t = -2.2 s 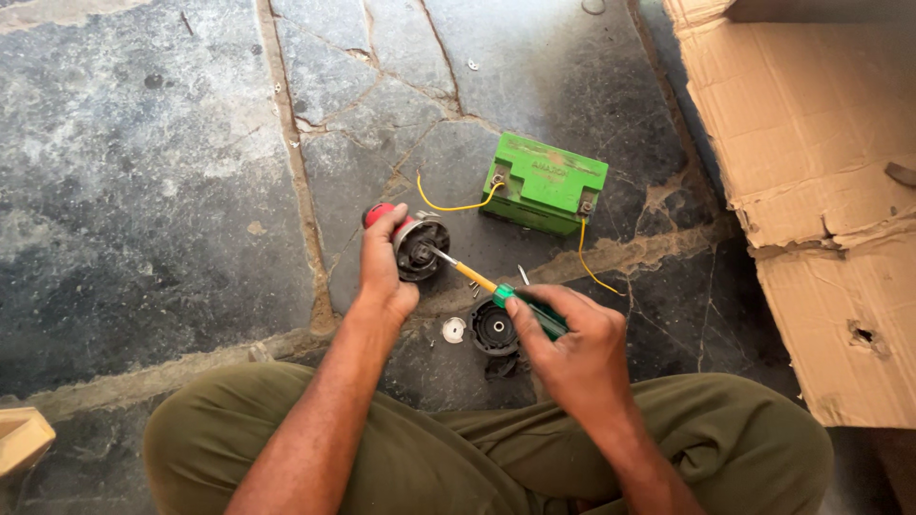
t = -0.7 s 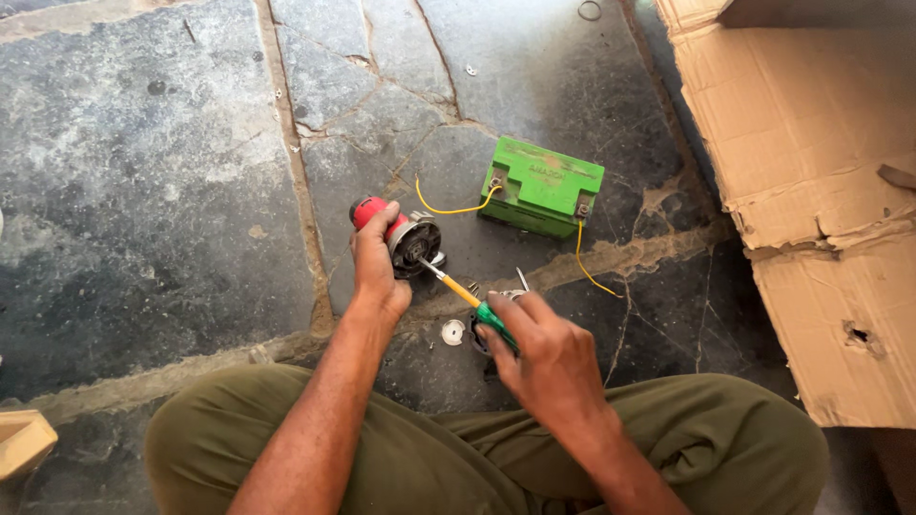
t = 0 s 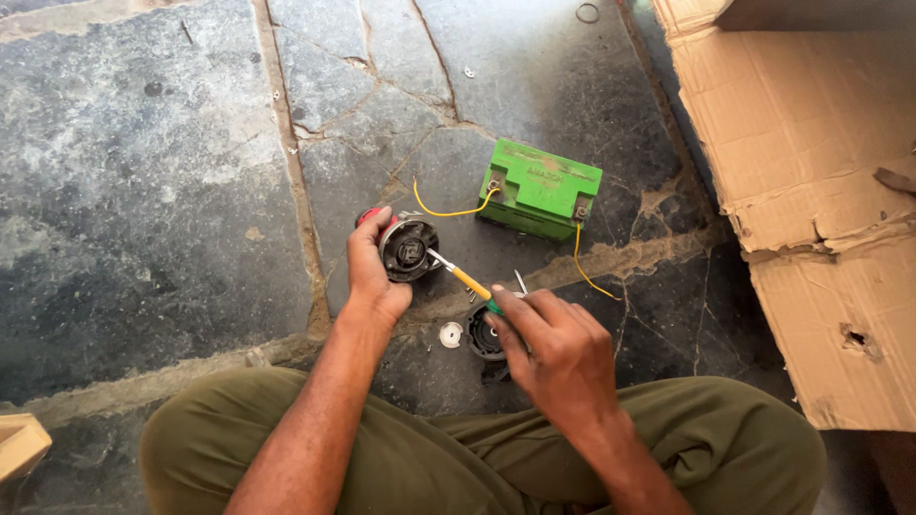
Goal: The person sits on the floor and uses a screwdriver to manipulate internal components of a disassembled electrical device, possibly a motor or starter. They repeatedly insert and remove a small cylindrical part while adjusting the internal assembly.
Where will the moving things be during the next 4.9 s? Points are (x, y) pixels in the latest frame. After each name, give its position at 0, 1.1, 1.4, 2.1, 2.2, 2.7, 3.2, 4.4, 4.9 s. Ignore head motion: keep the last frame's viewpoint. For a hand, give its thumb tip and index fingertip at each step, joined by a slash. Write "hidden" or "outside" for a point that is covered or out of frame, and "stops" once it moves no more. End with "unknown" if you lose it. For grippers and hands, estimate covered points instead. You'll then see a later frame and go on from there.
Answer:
right hand: (494, 321)/(497, 287) (488, 325)/(490, 295) (488, 313)/(499, 295) (501, 330)/(480, 299) (502, 331)/(481, 300) (494, 326)/(485, 289) (485, 327)/(484, 289) (487, 322)/(485, 289) (488, 314)/(493, 292)

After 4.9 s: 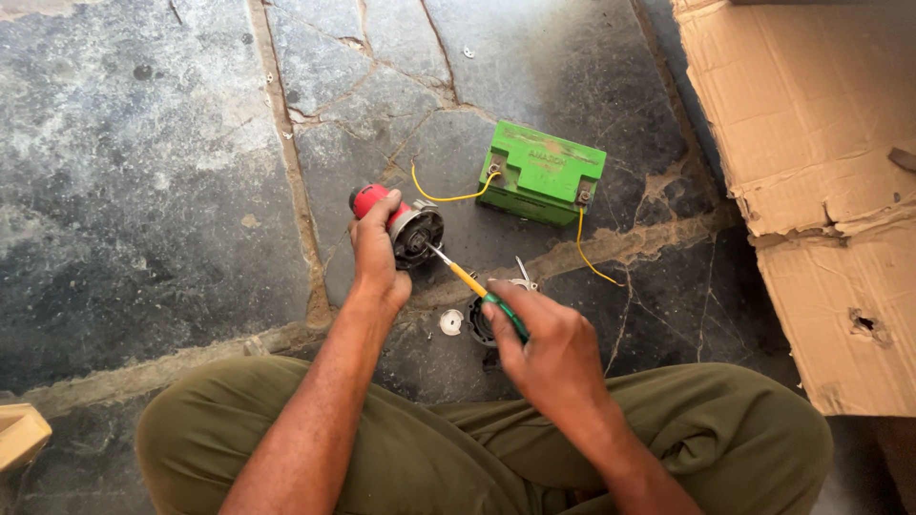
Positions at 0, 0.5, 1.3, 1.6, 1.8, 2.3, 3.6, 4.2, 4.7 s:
green and yellow screwdriver: (482, 293) (472, 292) (467, 297) (538, 265) (499, 272) (490, 281) (481, 292) (505, 270) (491, 271)
left hand: (387, 196)/(380, 200) (390, 195)/(392, 202) (374, 196)/(384, 194) (361, 199)/(384, 192) (363, 198)/(388, 193) (370, 200)/(392, 196) (378, 198)/(380, 203) (367, 199)/(391, 194) (378, 200)/(394, 199)
right hand: (489, 305)/(494, 283) (482, 322)/(481, 287) (476, 312)/(476, 291) (536, 285)/(551, 256) (509, 301)/(523, 276) (494, 310)/(503, 285) (498, 299)/(485, 286) (510, 302)/(523, 271) (505, 306)/(506, 278)

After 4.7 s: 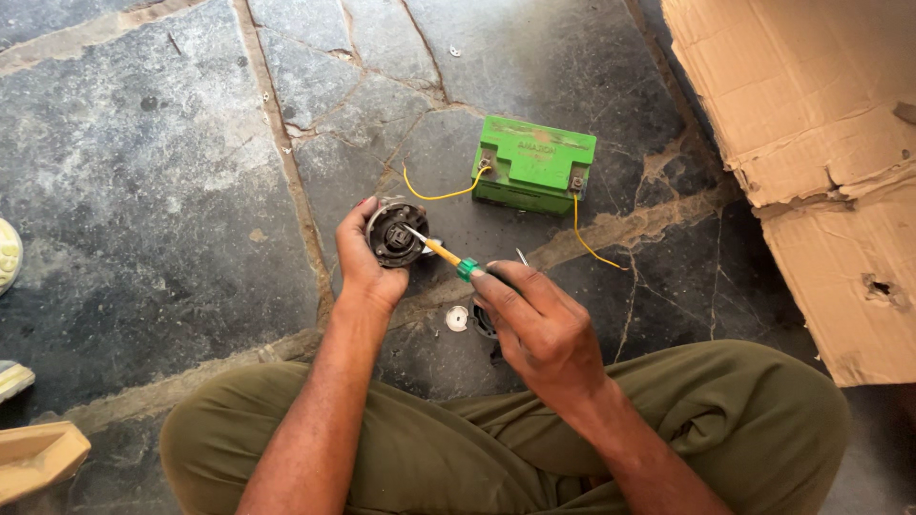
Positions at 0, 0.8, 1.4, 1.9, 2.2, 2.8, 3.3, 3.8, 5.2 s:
right hand: (483, 300)/(478, 272) (482, 308)/(488, 274) (492, 296)/(496, 267) (498, 304)/(471, 284) (495, 309)/(474, 282) (494, 294)/(497, 265) (483, 304)/(490, 273) (486, 305)/(491, 270) (508, 312)/(477, 279)

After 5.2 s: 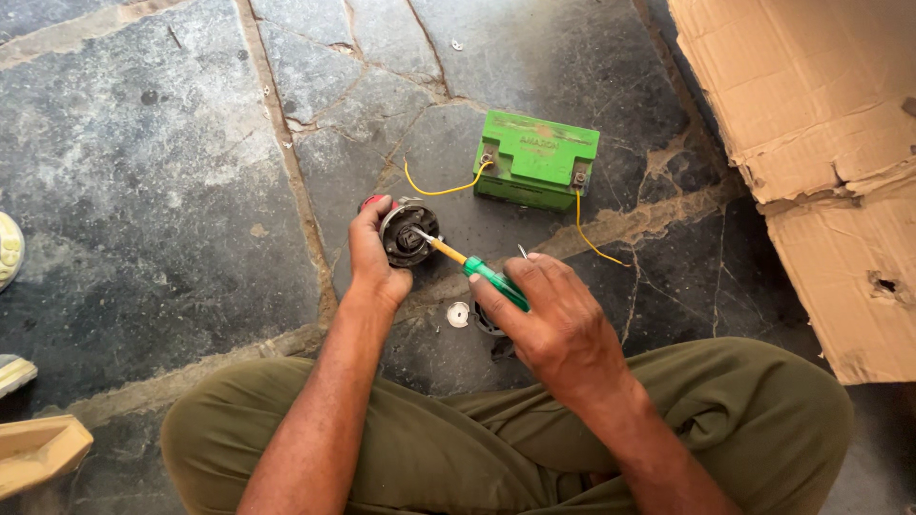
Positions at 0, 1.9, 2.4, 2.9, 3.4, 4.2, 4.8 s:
red and black starter motor: (405, 232) (425, 234) (446, 226) (421, 242) (386, 238) (402, 275) (432, 314)
green and yellow screwdriver: (472, 266) (478, 278) (464, 286) (448, 294) (432, 303) (472, 273) (454, 313)
left hand: (385, 199)/(394, 203) (361, 232)/(371, 233) (137, 296)/(156, 290) (281, 232)/(300, 231) (365, 205)/(389, 205) (384, 245)/(408, 239) (413, 276)/(453, 281)
right hand: (510, 309)/(479, 276) (489, 310)/(491, 280) unknown

